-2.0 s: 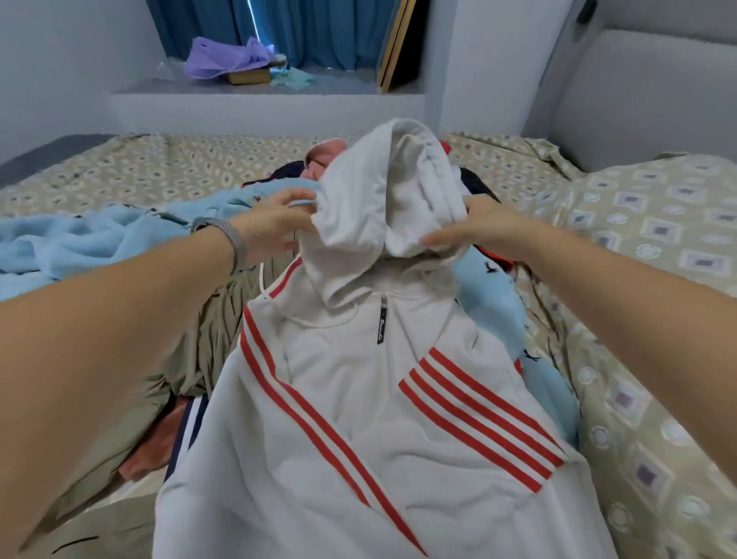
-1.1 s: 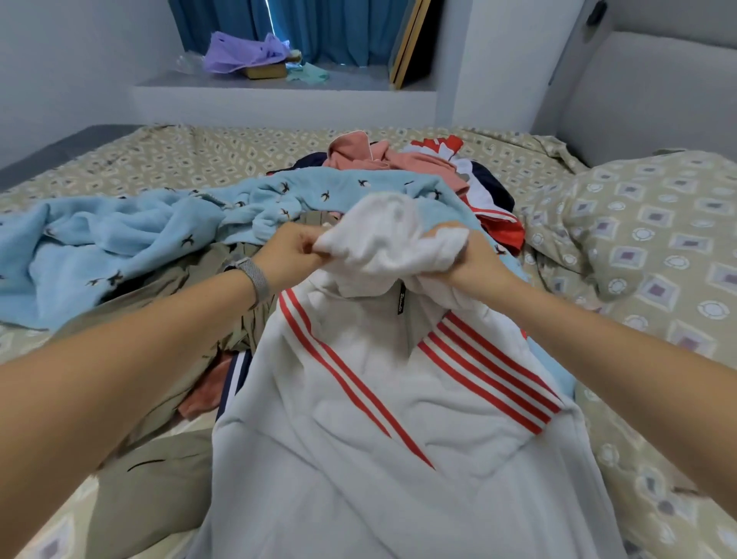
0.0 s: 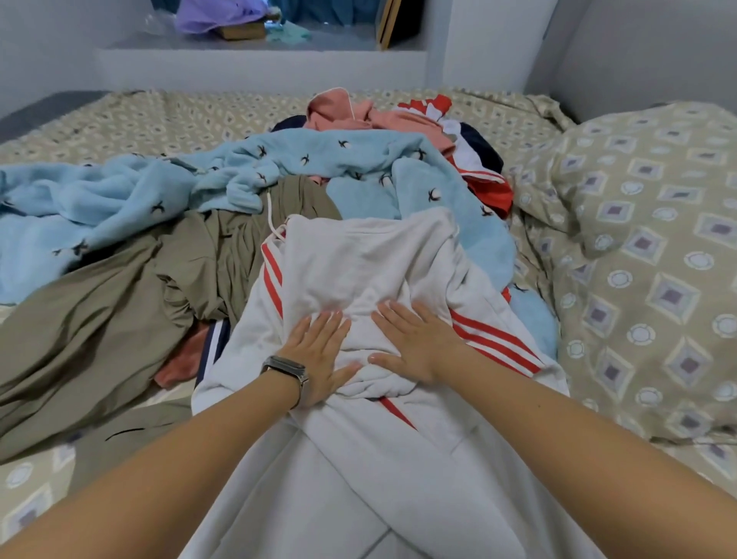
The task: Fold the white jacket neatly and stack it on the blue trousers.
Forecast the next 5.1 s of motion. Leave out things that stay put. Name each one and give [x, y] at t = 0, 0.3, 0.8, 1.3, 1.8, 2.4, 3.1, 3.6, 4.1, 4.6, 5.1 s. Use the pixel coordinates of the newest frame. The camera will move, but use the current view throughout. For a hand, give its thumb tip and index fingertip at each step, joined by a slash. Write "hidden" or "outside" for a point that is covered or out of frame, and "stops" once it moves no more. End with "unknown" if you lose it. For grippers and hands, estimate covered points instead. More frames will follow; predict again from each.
white hooded jacket with red stripes: [386, 409] [385, 404] [384, 404] [376, 383] [358, 291] [363, 384] [363, 436] [357, 456] [356, 440] [357, 436] [354, 435]
left hand: [358, 363]/[348, 314] [328, 276]/[317, 248] [331, 282]/[308, 284] [274, 254]/[256, 240] [260, 98]/[236, 77] [245, 293]/[234, 240] [168, 482]/[227, 449] [325, 549]/[323, 436] outside/[251, 446] outside/[252, 444] [358, 497]/[346, 423]
right hand: [371, 355]/[377, 309] [404, 274]/[400, 252] [407, 283]/[441, 244] [454, 253]/[464, 239] [474, 130]/[477, 114] [490, 249]/[500, 251] [509, 470]/[485, 445] [406, 531]/[413, 428] [442, 547]/[459, 453] [439, 532]/[447, 444] [461, 445]/[543, 414]

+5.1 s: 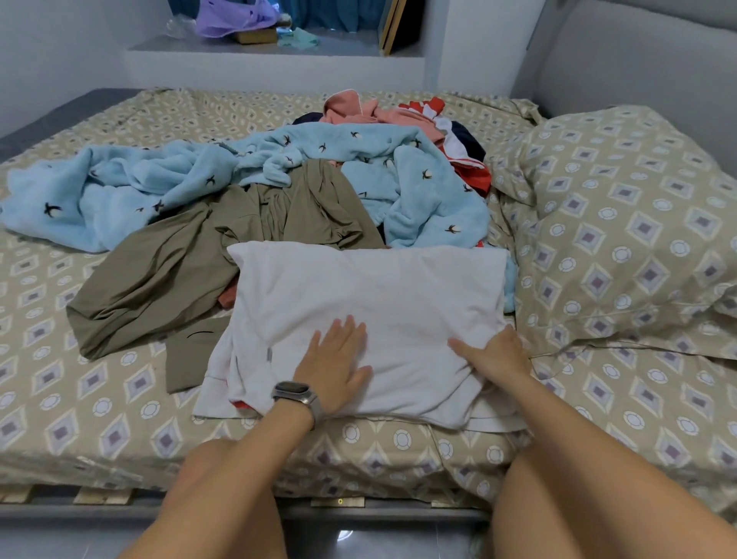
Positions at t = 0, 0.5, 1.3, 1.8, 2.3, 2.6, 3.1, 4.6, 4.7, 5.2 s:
white hooded jacket with red stripes: [366, 331] [365, 329] [292, 319] [296, 324] [292, 327] [286, 327] [299, 329] [298, 328] [302, 328] [300, 319]
left hand: [370, 360]/[361, 319] [378, 365]/[363, 321] [218, 295]/[262, 305] [240, 335]/[240, 345] [215, 345]/[216, 327] [271, 325]/[281, 301] [240, 296]/[235, 308] [273, 316]/[237, 318] [273, 315]/[256, 330] [275, 282]/[273, 290]
right hand: [441, 335]/[502, 327] [452, 326]/[467, 321] [242, 286]/[255, 275] [286, 250]/[297, 228] [262, 243]/[277, 244] [254, 244]/[273, 252] [317, 239]/[325, 251] [324, 305]/[364, 305] [329, 307]/[343, 321] [336, 290]/[345, 290]

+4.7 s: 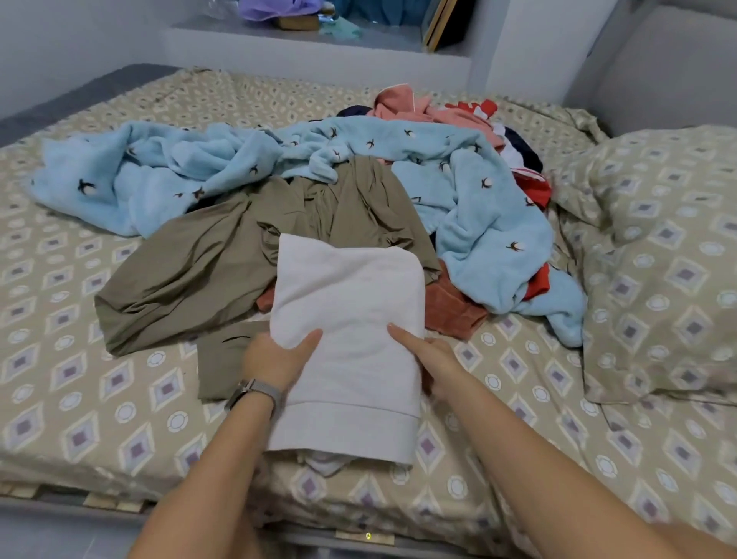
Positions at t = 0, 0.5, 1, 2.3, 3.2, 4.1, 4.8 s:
white hooded jacket with red stripes: [348, 346] [344, 374] [257, 333] outside outside outside outside
left hand: [319, 329]/[296, 342] [330, 295]/[320, 300] [70, 80]/[120, 166] outside outside outside outside
right hand: [384, 327]/[391, 340] [392, 308]/[397, 306] [256, 150]/[269, 173] outside outside outside [63, 180]/[82, 176]

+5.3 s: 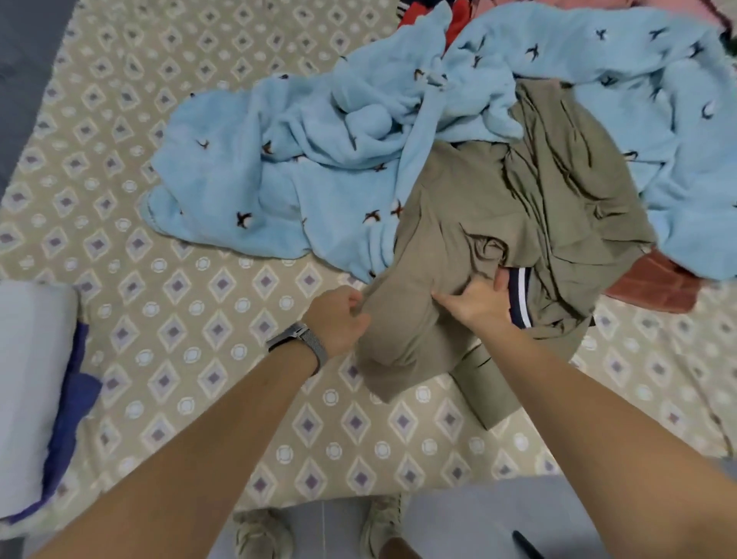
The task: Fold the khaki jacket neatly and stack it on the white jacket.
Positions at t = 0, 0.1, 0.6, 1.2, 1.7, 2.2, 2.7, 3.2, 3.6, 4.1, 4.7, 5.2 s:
khaki zip jacket: [507, 236] [524, 242] outside hidden hidden hidden hidden hidden hidden hidden outside outside
left hand: [365, 311]/[362, 295] [375, 318]/[371, 303] [404, 281]/[415, 311] unknown
right hand: [432, 287]/[472, 274] [452, 292]/[464, 289] [456, 257]/[454, 268] outside [711, 217]/outside unknown

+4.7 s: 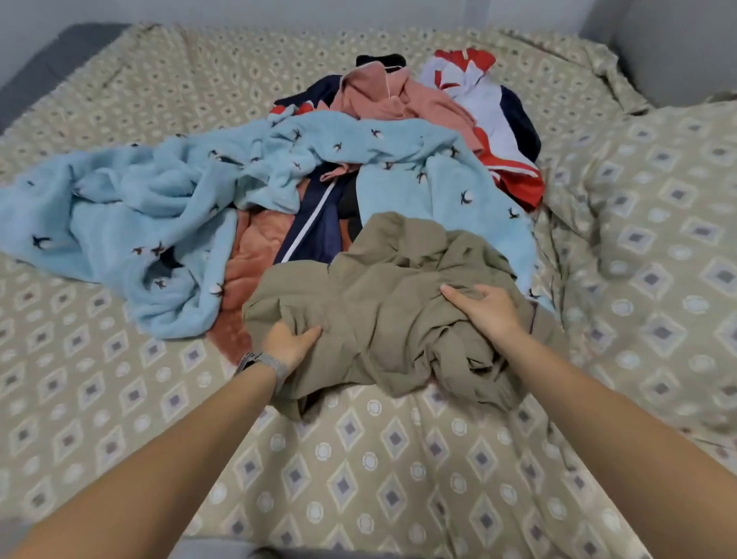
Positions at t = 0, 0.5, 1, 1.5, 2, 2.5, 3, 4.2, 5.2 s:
khaki zip jacket: [391, 311] [390, 337] [433, 400] [414, 426] [445, 513] outside outside [405, 393] [387, 338]
left hand: [322, 323]/[309, 320] [318, 378]/[306, 388] [373, 381]/[365, 376] [338, 512]/[326, 440] [227, 398]/[269, 412] [243, 477]/[213, 485] outside [272, 247]/[260, 241] [371, 275]/[366, 246]
right hand: [440, 285]/[449, 302] [420, 346]/[433, 327] [368, 455]/[383, 363] [438, 342]/[413, 324] [554, 374]/[527, 382] [445, 514]/[498, 469] [588, 512]/[528, 402] [501, 255]/[506, 151] [411, 271]/[422, 237]

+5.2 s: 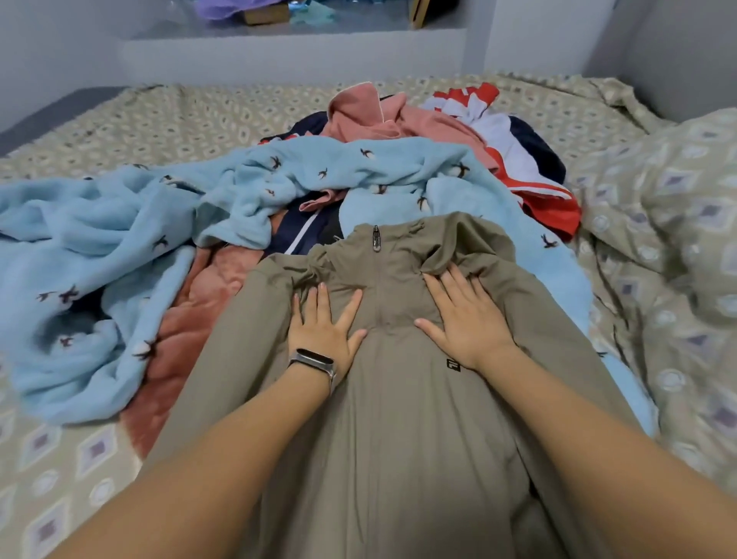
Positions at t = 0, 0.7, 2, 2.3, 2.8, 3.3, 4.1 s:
khaki zip jacket: [386, 415] [374, 541] outside outside outside outside outside
left hand: [362, 322]/[355, 283] outside outside outside outside outside unknown
right hand: [417, 315]/[429, 271] outside outside outside outside outside outside

